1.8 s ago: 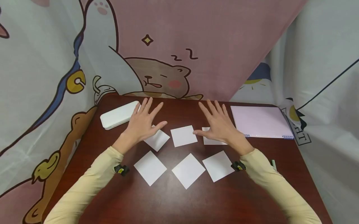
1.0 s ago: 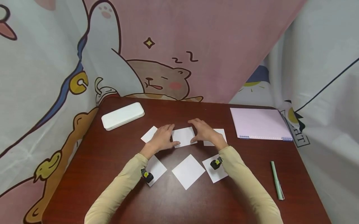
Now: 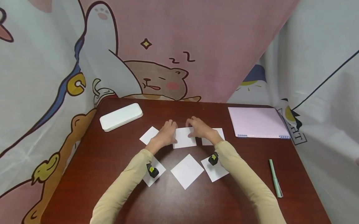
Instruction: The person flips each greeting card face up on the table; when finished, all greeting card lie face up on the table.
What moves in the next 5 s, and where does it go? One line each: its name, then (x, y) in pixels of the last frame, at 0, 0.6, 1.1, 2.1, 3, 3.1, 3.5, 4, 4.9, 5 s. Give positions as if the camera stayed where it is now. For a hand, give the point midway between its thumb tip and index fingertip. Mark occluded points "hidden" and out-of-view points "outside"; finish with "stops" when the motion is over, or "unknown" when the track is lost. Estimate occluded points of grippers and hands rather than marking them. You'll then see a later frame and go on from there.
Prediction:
white greeting card with red writing: (184, 138) (182, 130) stops
white greeting card with red writing: (215, 135) (215, 135) (215, 135) (213, 136) (212, 133) (213, 131) (209, 132) (207, 130) stops
left hand: (181, 135) (178, 132) (179, 135) (209, 134) (212, 128) (212, 127) (210, 138) (207, 137) (205, 136) (203, 135)
right hand: (191, 132) (195, 131) (195, 135) (216, 134) (224, 126) (225, 126) (223, 137) (219, 136) (218, 136) (216, 134)

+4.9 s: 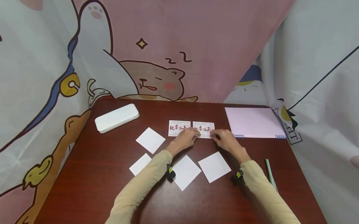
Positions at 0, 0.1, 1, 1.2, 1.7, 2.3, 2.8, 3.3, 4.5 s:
white greeting card with red writing: (150, 141) (150, 141) (150, 141) (151, 142) (149, 141) (147, 140) (151, 131) (155, 130) (156, 128)
left hand: (202, 137) (200, 136) (157, 133) (155, 137) (151, 139) (149, 132) (148, 131) (151, 137) (152, 142)
right hand: (215, 136) (213, 134) (168, 135) (161, 141) (159, 145) (161, 133) (162, 133) (166, 139) (164, 137)

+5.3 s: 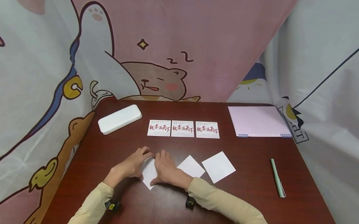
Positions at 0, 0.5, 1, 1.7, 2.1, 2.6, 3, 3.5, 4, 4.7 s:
white greeting card with red writing: (149, 172) (150, 171) (150, 169) (149, 162) (152, 153) (156, 151) (156, 148) stops
left hand: (152, 169) (151, 169) (151, 168) (150, 155) (149, 156) (153, 158) (152, 156) (153, 155) (176, 164) (188, 170)
right hand: (158, 173) (162, 167) (161, 172) (161, 156) (164, 156) (167, 160) (166, 158) (167, 158) (188, 165) (198, 167)

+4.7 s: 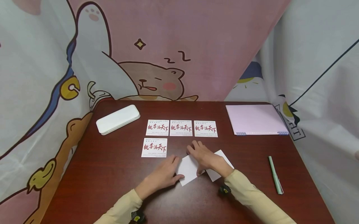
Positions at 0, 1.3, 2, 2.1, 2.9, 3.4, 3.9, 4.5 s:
white greeting card with red writing: (188, 170) (181, 150) (180, 148) stops
white greeting card with red writing: (219, 165) (219, 165) (219, 165) (219, 165) (215, 167) (217, 166) (219, 164) (213, 150)
left hand: (186, 169) (183, 158) (180, 157) (180, 157) (203, 161) (216, 167) (216, 160) (212, 153)
right hand: (197, 165) (198, 157) (194, 156) (194, 156) (213, 159) (225, 164) (224, 156) (225, 151)

